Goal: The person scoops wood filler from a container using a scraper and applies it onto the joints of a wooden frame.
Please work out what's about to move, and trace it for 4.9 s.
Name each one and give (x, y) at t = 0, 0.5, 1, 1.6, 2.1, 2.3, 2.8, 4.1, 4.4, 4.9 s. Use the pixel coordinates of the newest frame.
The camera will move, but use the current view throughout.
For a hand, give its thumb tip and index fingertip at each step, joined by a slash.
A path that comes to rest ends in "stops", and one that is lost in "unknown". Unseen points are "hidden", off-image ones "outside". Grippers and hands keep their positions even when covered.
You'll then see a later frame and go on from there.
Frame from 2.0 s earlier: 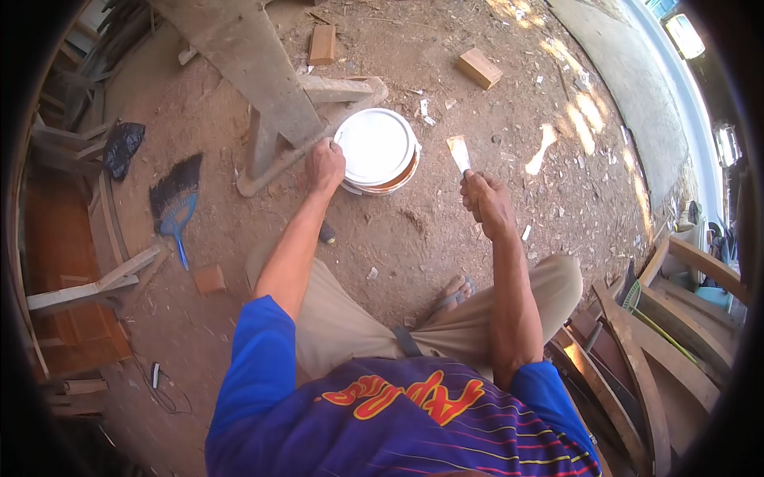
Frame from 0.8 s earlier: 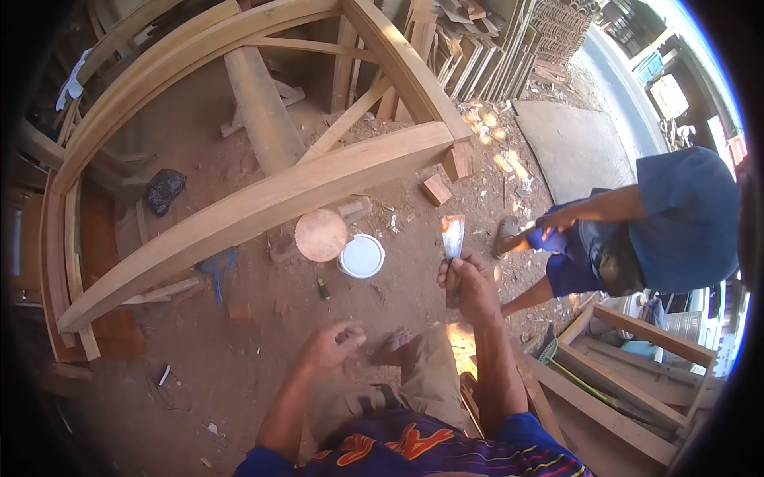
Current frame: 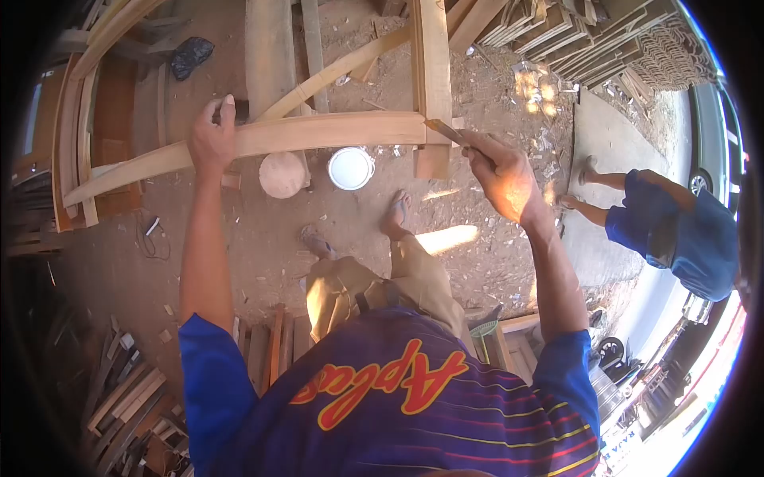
metal scraper: (448, 132) (461, 131) (447, 146) (444, 136) (448, 145) (446, 156) (446, 138) (469, 93) (448, 94) (433, 98)
right hand: (479, 158)/(463, 135) (494, 157)/(477, 132) (491, 177)/(463, 149) (482, 159)/(449, 133) (483, 168)/(451, 143) (483, 179)/(451, 155) (484, 166)/(457, 141) (489, 102)/(483, 96) (471, 94)/(458, 84) unknown

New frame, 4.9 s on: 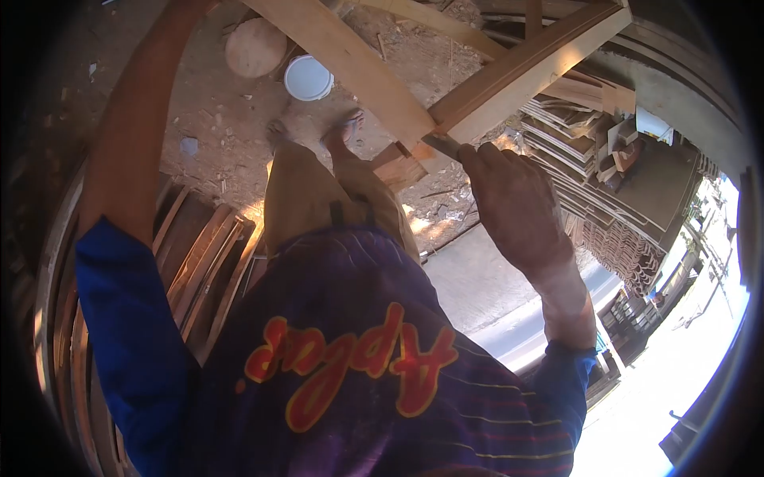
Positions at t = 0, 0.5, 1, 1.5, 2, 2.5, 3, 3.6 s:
metal scraper: (470, 142) (457, 135) (465, 147) (414, 177) (440, 164) (490, 138) (495, 113) (450, 95)

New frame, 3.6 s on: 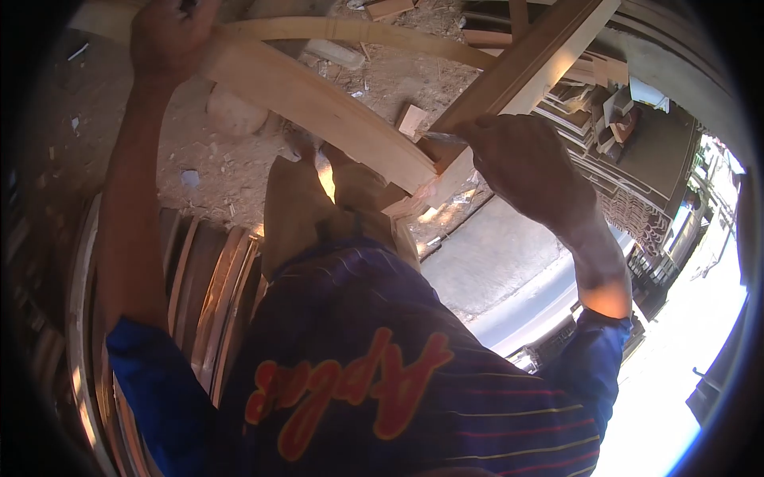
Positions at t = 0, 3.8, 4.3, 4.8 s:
metal scraper: (445, 138) hidden hidden (419, 95)

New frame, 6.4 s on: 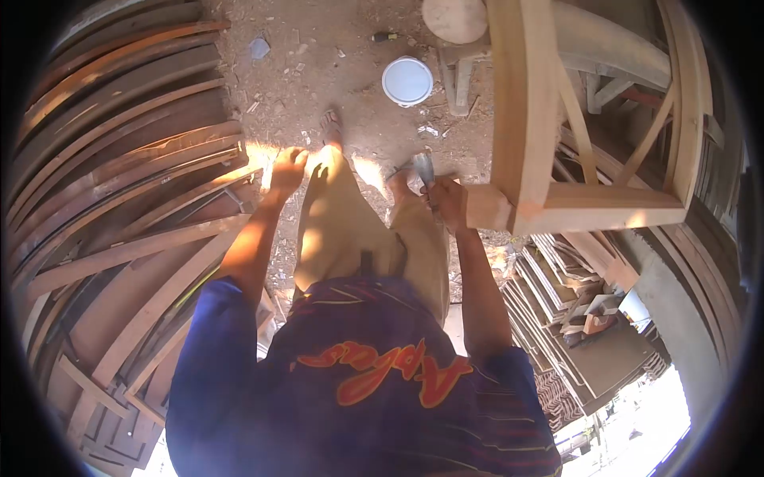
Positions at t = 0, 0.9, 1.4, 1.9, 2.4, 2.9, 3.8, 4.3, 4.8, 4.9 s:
metal scraper: (425, 172) (413, 115) (417, 89) (420, 77) (415, 85) (412, 96) (414, 90) (414, 83) (412, 90) (418, 75)
round white bucket lid: (407, 81) (407, 79) (363, 130) (362, 120) (364, 115) (367, 110) (369, 107) stops
left hand: (307, 155)/(304, 153) (386, 76)/(381, 70) (352, 124)/(352, 115) (358, 123)/(349, 112) (356, 116)/(350, 108) (353, 112)/(353, 104) stops
right hand: (428, 190)/(424, 190) (412, 123)/(411, 125) (421, 95)/(424, 91) (421, 90)/(422, 90) (415, 89)/(416, 89) (415, 94)/(419, 97) (413, 88)/(419, 92) (417, 86)/(416, 83) (414, 85)/(424, 88) (412, 78)/(429, 81)

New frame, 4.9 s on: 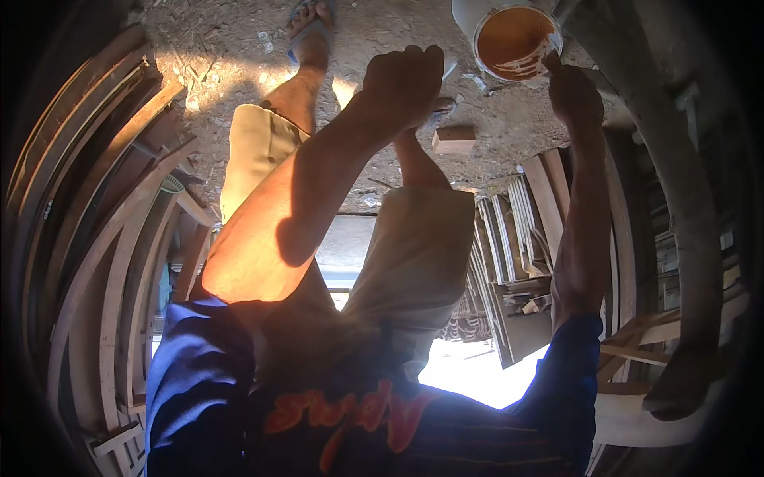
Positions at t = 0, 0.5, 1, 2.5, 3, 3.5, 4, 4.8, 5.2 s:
metal scraper: (552, 61) (534, 71) (511, 73) (491, 62) (535, 67) (506, 67) (529, 77) (555, 54) (525, 71)
right hand: (545, 67)/(558, 80) (544, 65)/(557, 72) (515, 78)/(522, 85) (503, 80)/(501, 78) (535, 77)/(530, 81) (514, 82)/(507, 80) (527, 77)/(534, 79) (554, 72)/(557, 59) (538, 85)/(540, 77)

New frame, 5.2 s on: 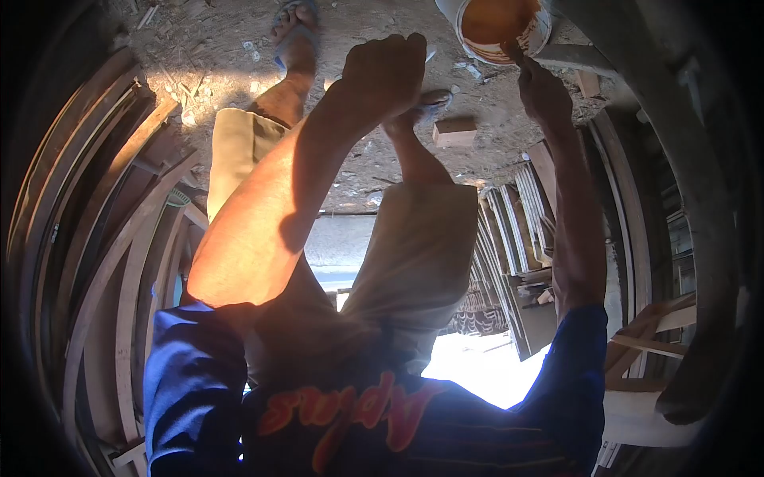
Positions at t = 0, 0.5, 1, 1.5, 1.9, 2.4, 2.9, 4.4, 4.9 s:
metal scraper: (514, 52) (525, 54) (491, 52) (481, 50) (470, 28) (470, 29) hidden hidden hidden
round white bucket lid: (430, 55) (428, 60) (412, 91) (415, 98) (417, 100) (418, 96) (431, 81) (410, 112) (420, 104)
left hand: (410, 74)/(412, 53) (408, 74)/(408, 52) (405, 73)/(403, 59) (411, 79)/(409, 68) (412, 81)/(409, 69) (416, 77)/(412, 65) (412, 91)/(416, 71) (389, 116)/(392, 100) (395, 113)/(399, 97)
right hand: (529, 66)/(531, 58) (526, 64)/(528, 66) (494, 58)/(485, 52) (478, 59)/(470, 58) (470, 46)/(462, 47) (464, 48)/(463, 35) (539, 51)/(538, 31) (549, 27)/(538, 16) (547, 26)/(538, 10)

